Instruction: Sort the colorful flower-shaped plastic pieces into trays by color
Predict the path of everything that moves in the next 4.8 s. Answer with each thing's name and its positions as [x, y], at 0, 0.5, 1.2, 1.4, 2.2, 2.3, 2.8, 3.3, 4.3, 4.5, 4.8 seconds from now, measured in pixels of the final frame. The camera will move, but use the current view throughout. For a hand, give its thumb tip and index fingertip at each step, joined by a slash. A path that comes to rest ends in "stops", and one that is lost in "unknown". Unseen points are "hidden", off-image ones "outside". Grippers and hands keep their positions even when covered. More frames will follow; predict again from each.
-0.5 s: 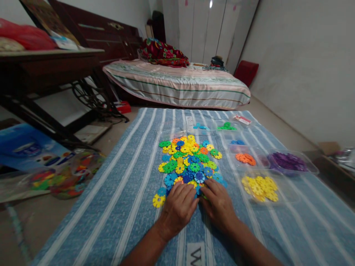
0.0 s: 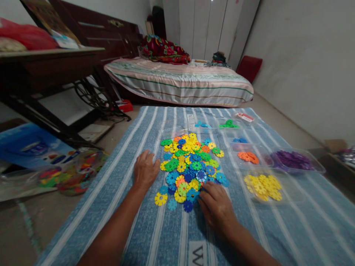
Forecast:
right hand: [202, 199]/[197, 197] [192, 217]/[186, 214] [195, 192]/[193, 189] [201, 177]/[201, 181] [194, 177]/[192, 170] [192, 180]/[189, 171] [199, 190]/[193, 190] [200, 183]/[193, 184] [195, 167]/[195, 164] [186, 187]/[187, 178] [190, 199]/[189, 194]

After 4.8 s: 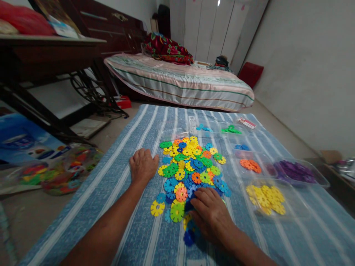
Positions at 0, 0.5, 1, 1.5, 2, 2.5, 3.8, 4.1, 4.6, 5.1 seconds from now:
green flower piece: hidden hidden hidden hidden hidden hidden [209, 172] [212, 173] [234, 128] hidden
right hand: [190, 209]/[189, 204] [178, 214]/[177, 201] [197, 197]/[196, 192] [208, 195]/[205, 192] [210, 182]/[212, 175] [210, 181]/[211, 174] [210, 173]/[212, 174] [214, 172]/[214, 179] [234, 128]/[235, 130] [197, 190]/[197, 188]

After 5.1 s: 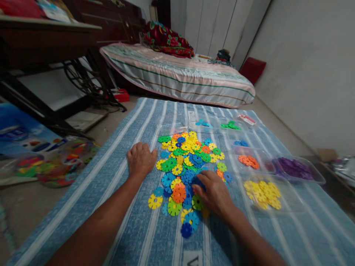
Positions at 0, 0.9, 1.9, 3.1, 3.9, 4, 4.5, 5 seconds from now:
blue flower piece: hidden hidden [178, 208] [249, 139] hidden hidden hidden hidden
right hand: [195, 185]/[195, 182] [199, 180]/[201, 185] [182, 211]/[176, 210] [248, 142]/[246, 141] [192, 193]/[196, 190] [192, 194]/[196, 191] [195, 198]/[195, 192] [202, 186]/[201, 191]

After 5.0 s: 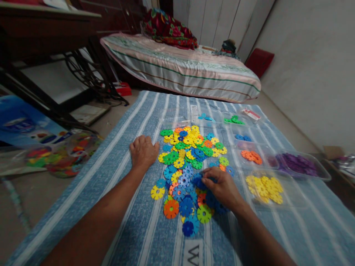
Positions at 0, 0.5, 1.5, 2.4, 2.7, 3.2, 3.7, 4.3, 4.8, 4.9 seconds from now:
blue flower piece: [198, 180] [213, 167] hidden hidden hidden hidden hidden hidden hidden hidden
blue flower piece: hidden [212, 197] [212, 197] [212, 197] [212, 197] [211, 197] [248, 137] hidden hidden hidden
right hand: [203, 179]/[202, 183] [218, 162]/[217, 166] [214, 206]/[206, 191] [247, 134]/[246, 134] [216, 191]/[215, 189] [215, 198]/[212, 197] [248, 141]/[248, 140] [197, 185]/[198, 176] [195, 183]/[197, 176] [195, 183]/[197, 176]

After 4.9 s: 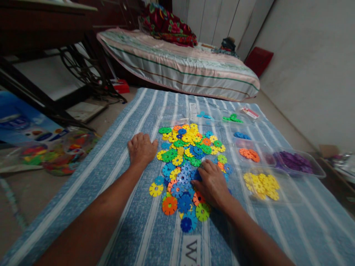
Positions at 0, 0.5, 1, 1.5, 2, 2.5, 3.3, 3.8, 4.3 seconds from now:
blue flower piece: [196, 175] [197, 176] [241, 130] hidden hidden hidden hidden hidden hidden
blue flower piece: hidden hidden hidden hidden hidden [195, 178] [194, 175] [199, 162] hidden
right hand: [193, 181]/[195, 173] [198, 175]/[197, 178] [243, 128]/[242, 131] [195, 168]/[197, 168] [196, 164]/[195, 167] [214, 146]/[214, 153] [193, 168]/[195, 165] [201, 159]/[201, 165] [212, 145]/[214, 146]

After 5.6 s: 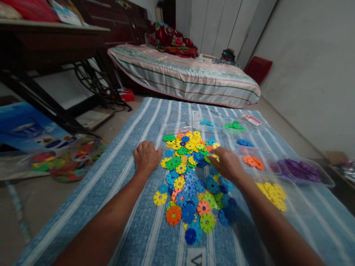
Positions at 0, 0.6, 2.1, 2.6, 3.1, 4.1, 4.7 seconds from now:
orange flower piece: [174, 216] [174, 216] [190, 206] [224, 179] [261, 167] hidden hidden
yellow flower piece: hidden hidden [203, 177] [203, 177] [203, 177] [270, 189] hidden
right hand: [210, 156]/[210, 157] [196, 193]/[196, 187] [189, 207]/[186, 203] [227, 177]/[221, 179] [209, 180]/[208, 179] [263, 177]/[260, 179] [182, 203]/[184, 193]

